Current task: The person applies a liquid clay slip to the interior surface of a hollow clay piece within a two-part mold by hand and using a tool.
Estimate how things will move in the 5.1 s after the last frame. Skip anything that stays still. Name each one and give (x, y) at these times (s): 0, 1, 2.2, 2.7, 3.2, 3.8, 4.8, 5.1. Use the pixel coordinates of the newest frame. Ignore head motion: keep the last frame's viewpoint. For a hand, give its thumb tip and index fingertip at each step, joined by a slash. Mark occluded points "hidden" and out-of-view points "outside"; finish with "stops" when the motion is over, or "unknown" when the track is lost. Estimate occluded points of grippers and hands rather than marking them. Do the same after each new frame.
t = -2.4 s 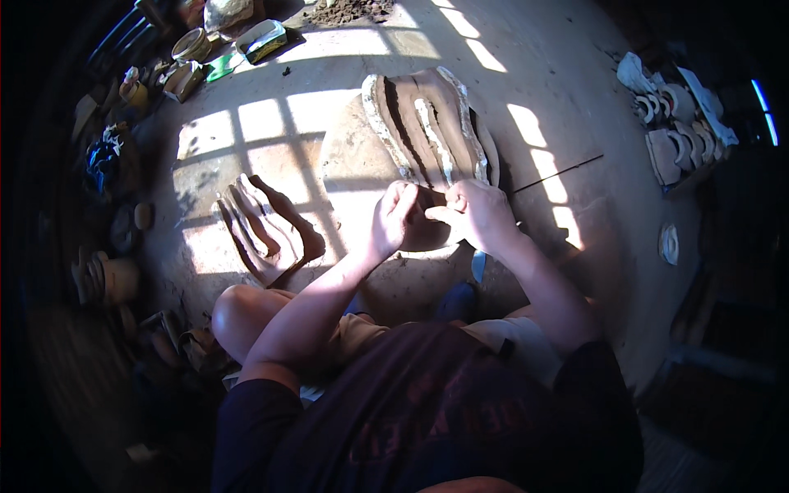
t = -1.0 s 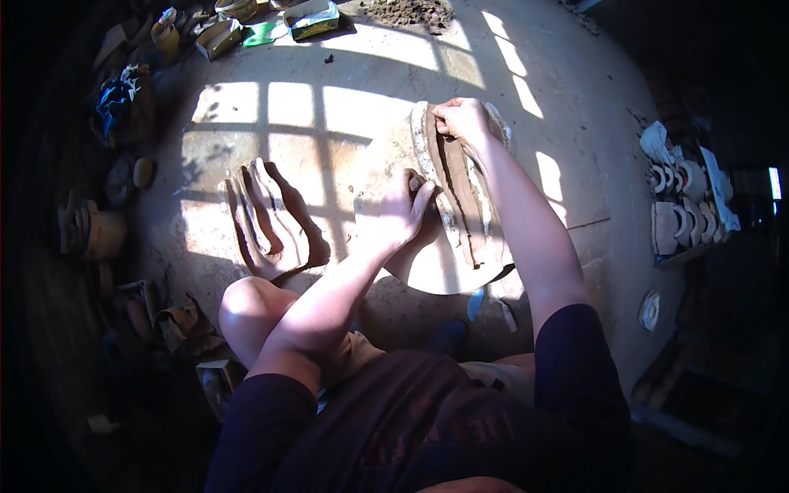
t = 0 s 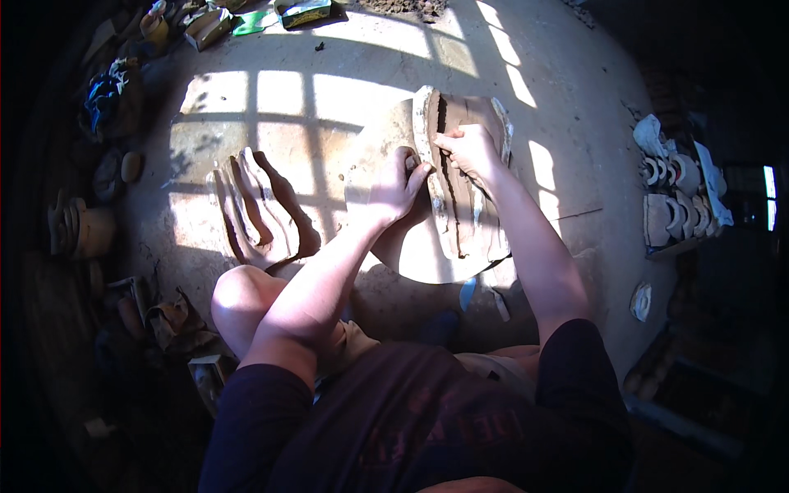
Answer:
clay-lined plaster mold half: (464, 173) (460, 170) (468, 181) (486, 199) (477, 210) (460, 204) (452, 209) (453, 210)
lump of brown clay: (411, 161) (405, 164) (414, 173) (438, 175) (456, 291) (452, 237) (364, 131) (367, 130)
left hand: (426, 167)/(412, 157) (422, 167)/(407, 159) (432, 175)/(416, 172) (450, 183)/(438, 167) (481, 282)/(467, 291) (457, 218)/(454, 229) (374, 134)/(369, 126) (378, 133)/(372, 124)
right hand: (436, 139)/(437, 145) (445, 203)/(451, 212) (473, 271)/(470, 268) (486, 267)/(484, 260) (478, 290)/(483, 274) (468, 240)/(469, 227) (452, 193)/(452, 185) (455, 196)/(455, 192)

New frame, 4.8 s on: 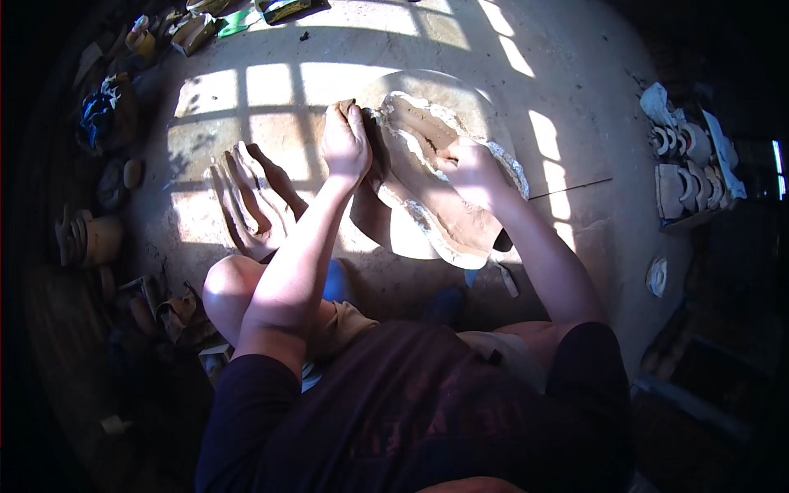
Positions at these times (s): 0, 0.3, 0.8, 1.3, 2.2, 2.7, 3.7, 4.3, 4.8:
lump of brown clay: (345, 108) (348, 107) (349, 107) (346, 109) (346, 117) (338, 131) (339, 127) (339, 118) (333, 121)
left hand: (355, 110)/(351, 103) (358, 108)/(353, 101) (358, 108)/(355, 102) (357, 110)/(352, 105) (358, 118)/(349, 115) (349, 132)/(340, 129) (350, 127)/(344, 129) (345, 117)/(344, 119) (342, 120)/(336, 115)
right hand: (442, 163)/(442, 155) (445, 167)/(447, 162) (464, 180)/(469, 179) (471, 187)/(472, 184) (485, 210)/(485, 189) (488, 218)/(495, 181) (484, 197)/(487, 174) (456, 183)/(457, 182) (407, 122)/(411, 113)

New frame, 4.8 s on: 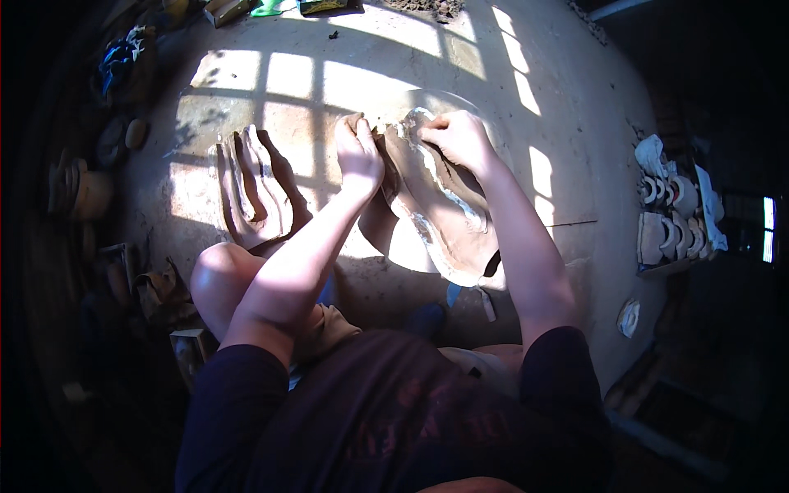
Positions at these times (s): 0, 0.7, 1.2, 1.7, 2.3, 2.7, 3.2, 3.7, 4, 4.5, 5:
lump of brown clay: (354, 122) (366, 112) (370, 102) (399, 184) (437, 296) (386, 196) (381, 190) stops
left hand: (363, 122)/(357, 117) (374, 113)/(368, 107) (378, 101)/(377, 96) (475, 211)/(464, 203) (457, 287)/(448, 294) (394, 203)/(383, 182) (394, 206)/(388, 185) (396, 204)/(391, 185) (398, 206)/(395, 186) (393, 205)/(387, 184) (392, 205)/(388, 187)
right hand: (425, 137)/(428, 129) (450, 186)/(454, 186) (455, 219)/(459, 220) (468, 263)/(478, 248) (458, 297)/(462, 285) (484, 262)/(485, 254) (503, 213)/(501, 184) (475, 185)/(492, 143) (461, 168)/(491, 128) (499, 226)/(512, 199) (461, 286)/(475, 254)

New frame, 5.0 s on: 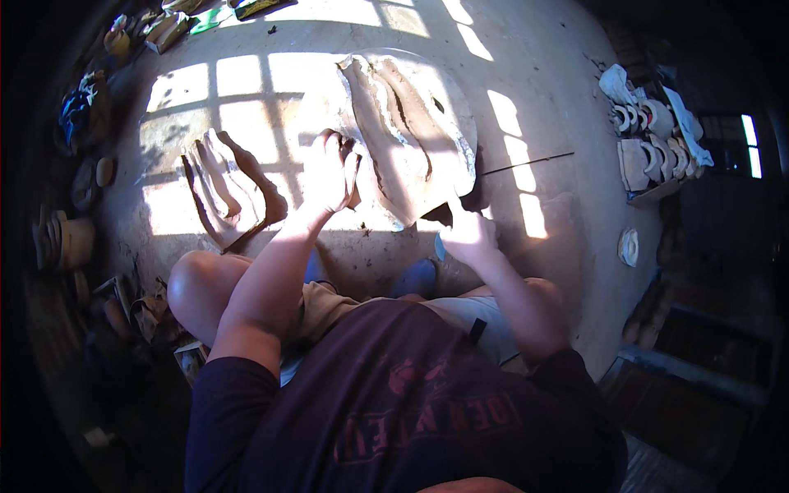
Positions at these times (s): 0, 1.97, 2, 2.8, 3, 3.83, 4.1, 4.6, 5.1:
clay-lined plaster mold half: (404, 138) (387, 133) (388, 133) (397, 130) (394, 127) (390, 127) (390, 127) (392, 129) (399, 130)
lump of brown clay: (344, 145) (323, 116) (324, 117) (337, 117) (334, 114) (333, 110) (335, 114) (333, 123) (334, 124)
left hand: (355, 158)/(348, 142) (346, 120)/(336, 116) (336, 121)/(328, 114) (340, 123)/(336, 115) (338, 122)/(337, 113) (338, 116)/(338, 102) (340, 119)/(338, 111) (338, 129)/(336, 121) (342, 133)/(336, 115)
right hand: (444, 226)/(451, 192) (427, 143)/(423, 142) (423, 138)/(417, 140) (417, 94)/(419, 85) (421, 86)/(421, 79) (433, 141)/(436, 138) (416, 170)/(421, 169) (407, 110)/(413, 116) (427, 145)/(427, 139)

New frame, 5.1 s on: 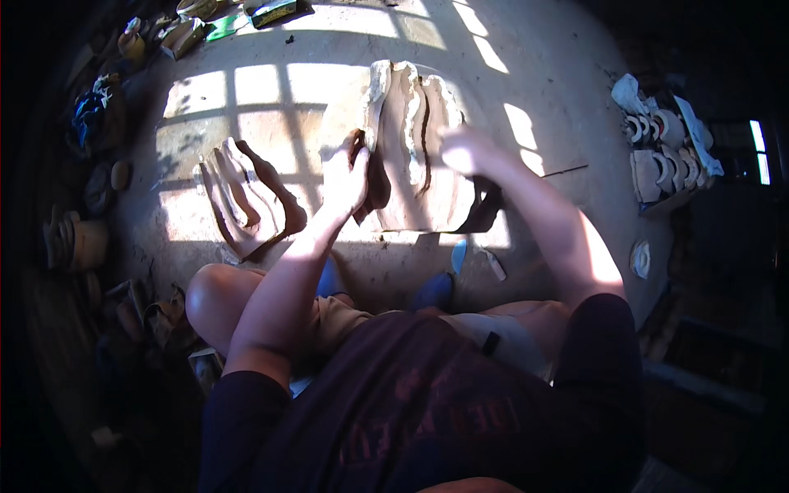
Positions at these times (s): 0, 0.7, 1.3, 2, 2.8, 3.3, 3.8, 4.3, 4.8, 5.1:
clay-lined plaster mold half: (418, 148) (416, 149) (427, 148) (426, 147) (406, 145) (383, 117) (379, 115) (404, 139) (437, 156) (440, 146)
lump of brown clay: (355, 142) (357, 162) (375, 159) (372, 158) hidden hidden hidden hidden hidden (488, 242)
left hand: (363, 151)/(356, 132) (371, 168)/(362, 147) (386, 168)/(375, 146) (384, 168)/(373, 147) (390, 130)/(368, 121) (364, 102)/(346, 99) (352, 95)/(335, 89) (372, 117)/(358, 125) (425, 128)/(403, 106) (509, 261)/(494, 236)
right hand: (446, 164)/(445, 158) (460, 247)/(454, 212) (446, 242)/(449, 207) (432, 253)/(424, 197) (555, 388)/(555, 394) (530, 454)/(532, 465) (518, 448)/(516, 451) (527, 457)/(527, 459) (563, 400)/(568, 398) (572, 309)/(571, 303)

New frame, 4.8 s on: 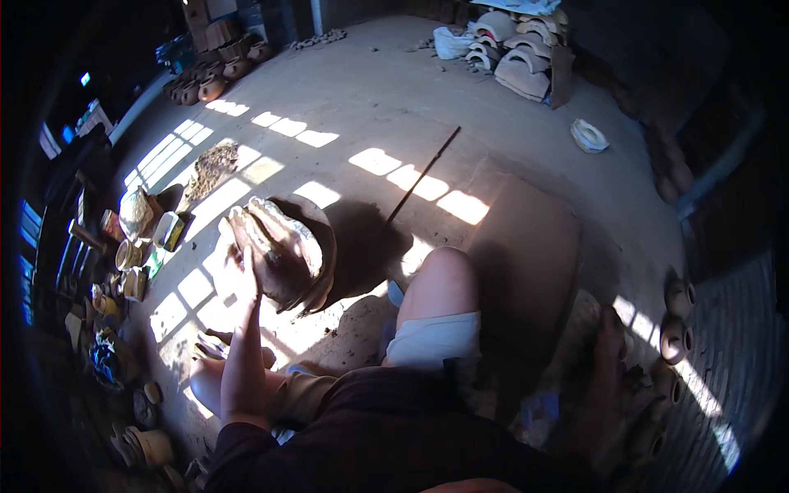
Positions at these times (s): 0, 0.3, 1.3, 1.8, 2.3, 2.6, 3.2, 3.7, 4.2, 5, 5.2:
lump of brown clay: hidden (306, 281) (314, 317) (293, 319) (244, 288) (241, 292) (242, 292) (242, 290) (256, 288) stops
left hand: (247, 248)/(234, 245) (323, 280)/(320, 271) (315, 311)/(322, 317) (282, 294)/(297, 310) (249, 288)/(244, 287) (251, 293)/(244, 288) (248, 292)/(244, 285) (252, 287)/(246, 279) (261, 291)/(254, 283) (261, 290)/(252, 290) (263, 290)/(247, 296)
right hand: (601, 319)/(606, 312) (448, 254)/(448, 251) (318, 321)/(312, 305) (318, 303)/(318, 296) (293, 302)/(286, 291) (303, 305)/(279, 294) (332, 294)/(309, 266) (318, 325)/(310, 298) (323, 306)/(301, 281) (318, 317)/(306, 294) (325, 261)/(330, 253)

